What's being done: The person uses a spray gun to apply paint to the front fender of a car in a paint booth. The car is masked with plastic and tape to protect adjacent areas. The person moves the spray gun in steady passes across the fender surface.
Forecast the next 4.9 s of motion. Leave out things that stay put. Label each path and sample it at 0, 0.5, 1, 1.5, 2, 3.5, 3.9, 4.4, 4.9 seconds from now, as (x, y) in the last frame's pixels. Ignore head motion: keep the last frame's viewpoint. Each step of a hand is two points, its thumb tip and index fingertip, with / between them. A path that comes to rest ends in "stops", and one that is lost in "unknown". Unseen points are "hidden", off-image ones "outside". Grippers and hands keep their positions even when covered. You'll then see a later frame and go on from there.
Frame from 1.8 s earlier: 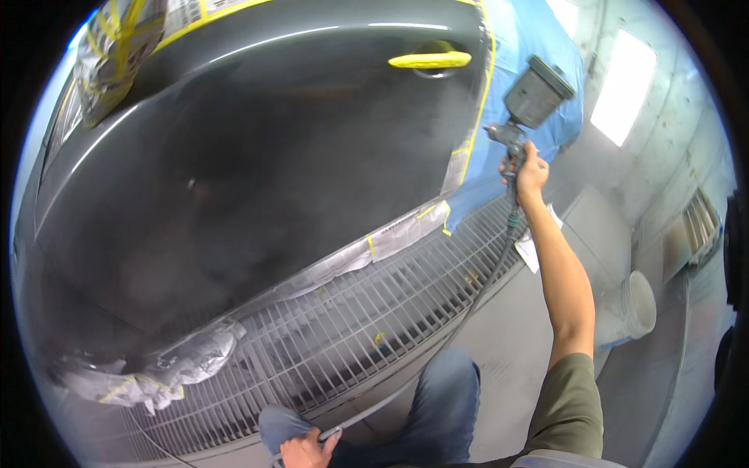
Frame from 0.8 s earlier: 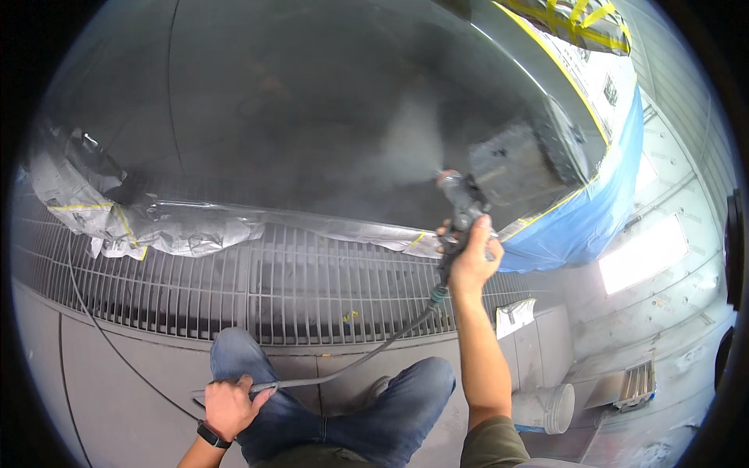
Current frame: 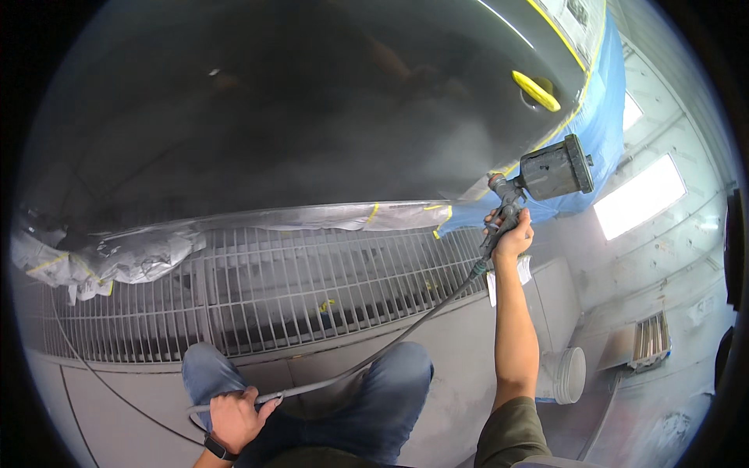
gray spray gun with paint cup: (532, 181) (558, 191) (447, 178) (370, 174) (515, 194) (315, 197) (458, 209) (527, 212) (476, 208)
gray air hose: (386, 349) (392, 320) (304, 371) (290, 364) (373, 350) (283, 375) (348, 359) (396, 341) (346, 368)
left hand: (278, 405)/(252, 403) (277, 398)/(253, 400) (238, 412)/(216, 411) (232, 414)/(211, 415) (279, 399)/(254, 400) (233, 419)/(211, 421) (269, 408)/(244, 410) (290, 402)/(265, 405) (256, 415)/(231, 418)
right hand: (527, 208)/(503, 214) (543, 204)/(527, 210) (438, 216)/(416, 217) (379, 211)/(361, 213) (510, 220)/(486, 223) (327, 237)/(323, 233) (452, 237)/(435, 238) (519, 231)/(503, 235) (466, 233)/(452, 237)

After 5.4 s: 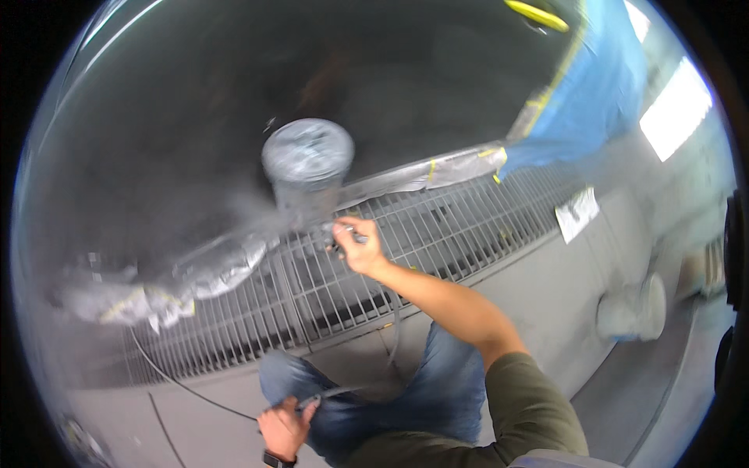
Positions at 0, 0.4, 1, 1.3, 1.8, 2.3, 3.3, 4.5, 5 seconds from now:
gray spray gun with paint cup: (310, 197) (422, 164) (553, 154) (531, 158) (300, 213) (441, 177) (431, 199) (517, 187) (541, 180)
gray air hose: (391, 363) (379, 371) (420, 337) (397, 346) (364, 389) (383, 371) (371, 369) (456, 299) (463, 257)
left hand: (317, 404)/(294, 408) (324, 390)/(304, 392) (340, 382)/(323, 378) (304, 395)/(287, 391) (276, 415)/(261, 427) (300, 394)/(281, 395) (265, 401)/(257, 417) (348, 341)/(331, 348) (333, 344)/(317, 356)
right hand: (336, 225)/(334, 223) (433, 193)/(429, 197) (546, 170)/(536, 176) (517, 178)/(508, 186) (331, 245)/(329, 244) (448, 201)/(444, 206) (427, 225)/(420, 223) (514, 204)/(502, 203) (532, 191)/(519, 189)

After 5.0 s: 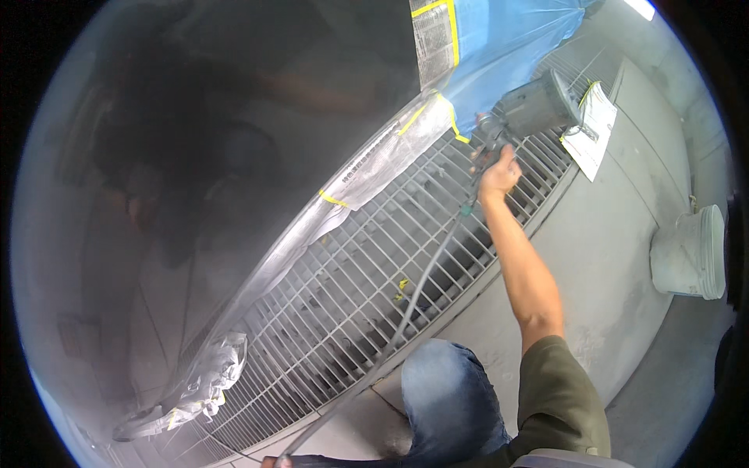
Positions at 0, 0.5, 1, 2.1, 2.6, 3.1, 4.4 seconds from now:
gray spray gun with paint cup: (516, 121) (348, 259) (568, 125) (317, 379) (315, 394) (322, 394) (323, 432)
gray air hose: (397, 339) (361, 431) (376, 382) (348, 457) (348, 438) (359, 438) (364, 451)
left hand: (287, 456)/(283, 462) outside (289, 457)/(274, 460) (329, 463)/(317, 464) (331, 452)/(315, 452) (340, 460)/(320, 455) (351, 464)/(334, 454)
right hand: (509, 145)/(487, 149) (375, 283)/(371, 271) (517, 170)/(521, 168) (363, 379)/(327, 363) (367, 380)/(332, 367) (379, 375)/(341, 365) (368, 406)/(333, 402)

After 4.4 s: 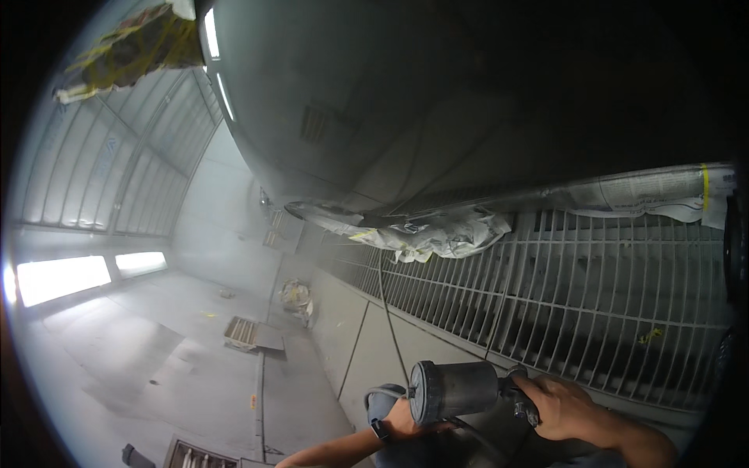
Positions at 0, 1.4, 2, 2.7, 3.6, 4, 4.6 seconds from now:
gray spray gun with paint cup: (477, 388) (432, 351) (401, 339) (427, 307) (426, 309) (321, 230) (177, 152)
gray air hose: (474, 435) outside (388, 404) (474, 317) (451, 311) (305, 318) (282, 317)
left hand: (449, 426)/(452, 403) (315, 429)/(345, 439) (229, 329)/(215, 332) (302, 273)/(282, 276) (281, 275)/(268, 264) (283, 375)/(264, 355) (383, 365)/(385, 329)
right hand: (535, 414)/(520, 377) (469, 408)/(455, 353) (421, 383)/(407, 328) (435, 342)/(427, 307) (434, 345)/(423, 309) (324, 280)/(324, 248) (164, 167)/(199, 151)

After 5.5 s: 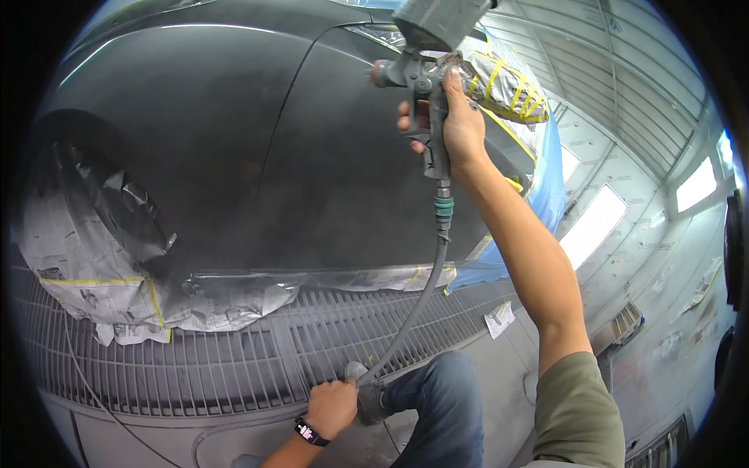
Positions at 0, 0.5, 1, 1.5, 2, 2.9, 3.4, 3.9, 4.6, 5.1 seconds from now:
gray spray gun with paint cup: (424, 64) (518, 143) (438, 146) (384, 184) (390, 229) (198, 284) (345, 264) (214, 247) (365, 369) (532, 320)
gray air hose: (412, 318) (423, 341) (396, 351) (356, 363) (342, 379) (299, 399) (337, 413) (294, 397) (311, 444) outside
left hand: (352, 395)/(347, 391) (349, 402)/(340, 399) (322, 410)/(320, 409) (298, 410)/(297, 407) (289, 409)/(288, 410) (264, 427)/(263, 427) (284, 418)/(281, 415) (255, 431)/(250, 426) outside outside
right hand: (457, 73)/(417, 95) (513, 159)/(490, 171) (456, 172)/(418, 183) (407, 218)/(375, 210) (396, 261)/(380, 256) (231, 317)/(231, 292) (337, 306)/(342, 286) (249, 298)/(247, 271) (372, 375)/(350, 350) (527, 321)/(476, 265)

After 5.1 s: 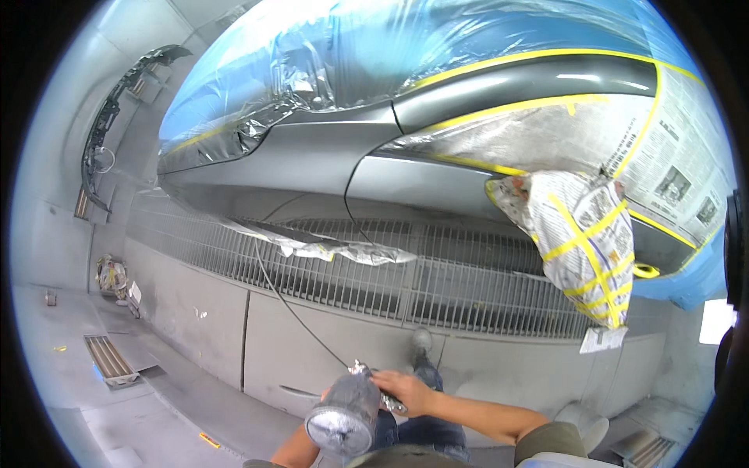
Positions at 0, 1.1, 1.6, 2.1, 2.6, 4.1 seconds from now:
gray spray gun with paint cup: (355, 404) (406, 386) (512, 273) (467, 156) (396, 163) (483, 193)
gray air hose: (298, 392) (292, 406) (316, 402) (296, 369) (296, 369) (303, 348)
left hand: (361, 401)/(359, 399) (260, 378)/(258, 373) (259, 352)/(254, 350) (251, 343)/(247, 341) (252, 343)/(249, 340) (261, 315)/(257, 311)
right hand: (378, 404)/(371, 378) (391, 447)/(368, 376) (493, 343)/(490, 306) (464, 204)/(445, 220) (405, 203)/(395, 208) (483, 246)/(468, 237)

